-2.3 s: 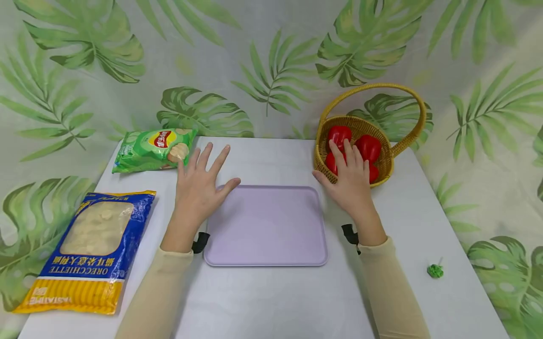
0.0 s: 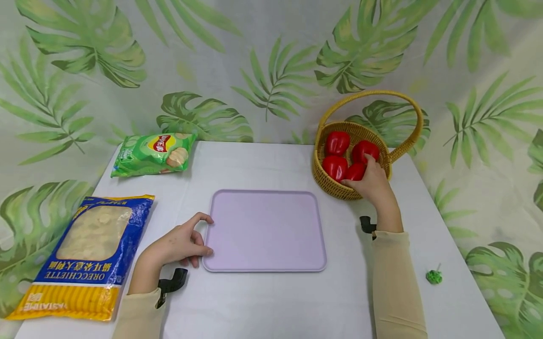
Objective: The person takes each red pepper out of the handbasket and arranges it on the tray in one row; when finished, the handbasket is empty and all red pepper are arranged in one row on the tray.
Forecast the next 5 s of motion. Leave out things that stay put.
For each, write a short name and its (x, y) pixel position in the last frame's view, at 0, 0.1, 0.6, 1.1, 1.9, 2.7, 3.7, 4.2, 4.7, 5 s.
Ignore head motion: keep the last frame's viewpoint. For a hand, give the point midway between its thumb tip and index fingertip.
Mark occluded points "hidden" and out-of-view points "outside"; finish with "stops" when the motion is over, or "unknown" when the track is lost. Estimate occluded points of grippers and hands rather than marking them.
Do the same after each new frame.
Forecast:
red bell pepper: (356, 173) (356, 173) (354, 172) (355, 171) (360, 156) (324, 155) (258, 172) (232, 188) (227, 197) (225, 198)
right hand: (357, 167) (356, 167) (355, 169) (357, 169) (363, 157) (332, 155) (267, 170) (240, 186) (234, 194) (231, 195)

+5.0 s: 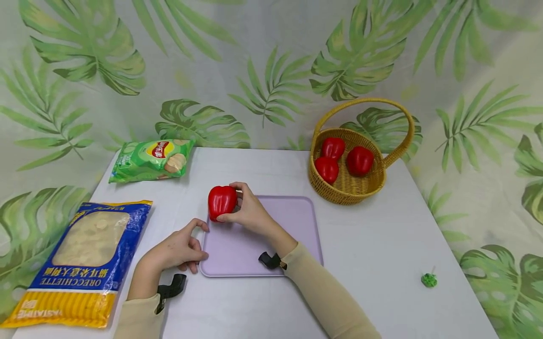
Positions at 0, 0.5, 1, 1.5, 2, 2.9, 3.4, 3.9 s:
right hand: (229, 200) (226, 203) (239, 189) (310, 154) (334, 151) (332, 157) (329, 161) (329, 163)

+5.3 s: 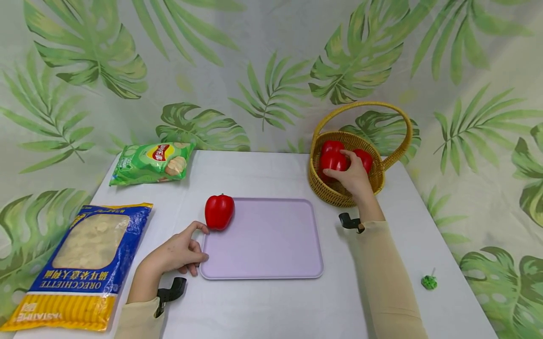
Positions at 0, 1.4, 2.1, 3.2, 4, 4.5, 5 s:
red bell pepper: (333, 164) (272, 190) (250, 207) stops
right hand: (336, 161) (276, 186) (252, 202) (261, 192) (339, 146) (362, 134) (365, 136)

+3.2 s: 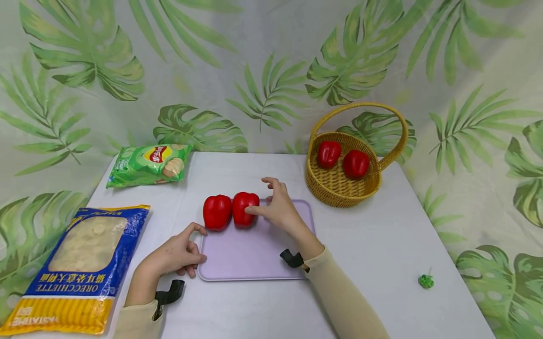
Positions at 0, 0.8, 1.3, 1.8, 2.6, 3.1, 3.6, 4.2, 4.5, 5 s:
red bell pepper: (356, 164) (356, 164) (356, 164) (356, 164) (351, 163) (350, 164) (349, 163) (349, 162) (350, 158) (351, 147)
right hand: (258, 193) (336, 146) (359, 135) (361, 137) (357, 145) (354, 152) (352, 156) (353, 156) (354, 153) (354, 141)

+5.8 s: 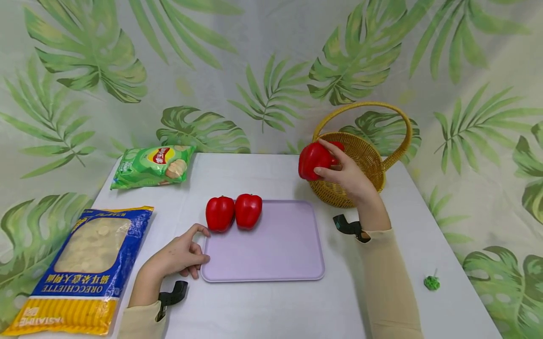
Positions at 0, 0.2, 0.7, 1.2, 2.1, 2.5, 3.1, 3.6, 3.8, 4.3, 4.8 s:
red bell pepper: (315, 162) (300, 174) (280, 200) (275, 209) stops
right hand: (320, 155) (306, 168) (283, 194) (276, 203) (295, 181) (318, 160) (338, 142) (341, 138) (341, 138) (340, 141) (339, 142)

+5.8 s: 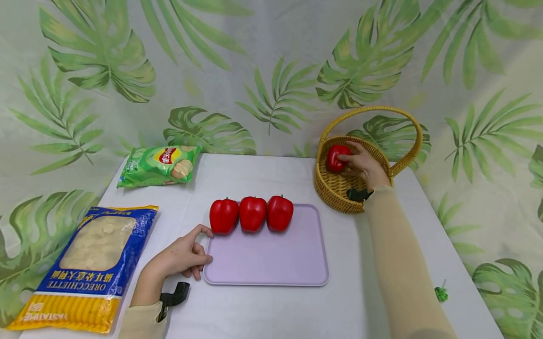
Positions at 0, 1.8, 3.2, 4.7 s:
red bell pepper: (338, 158) (337, 156) (347, 155) (306, 207)
right hand: (345, 149) (346, 150) (356, 147) (314, 199)

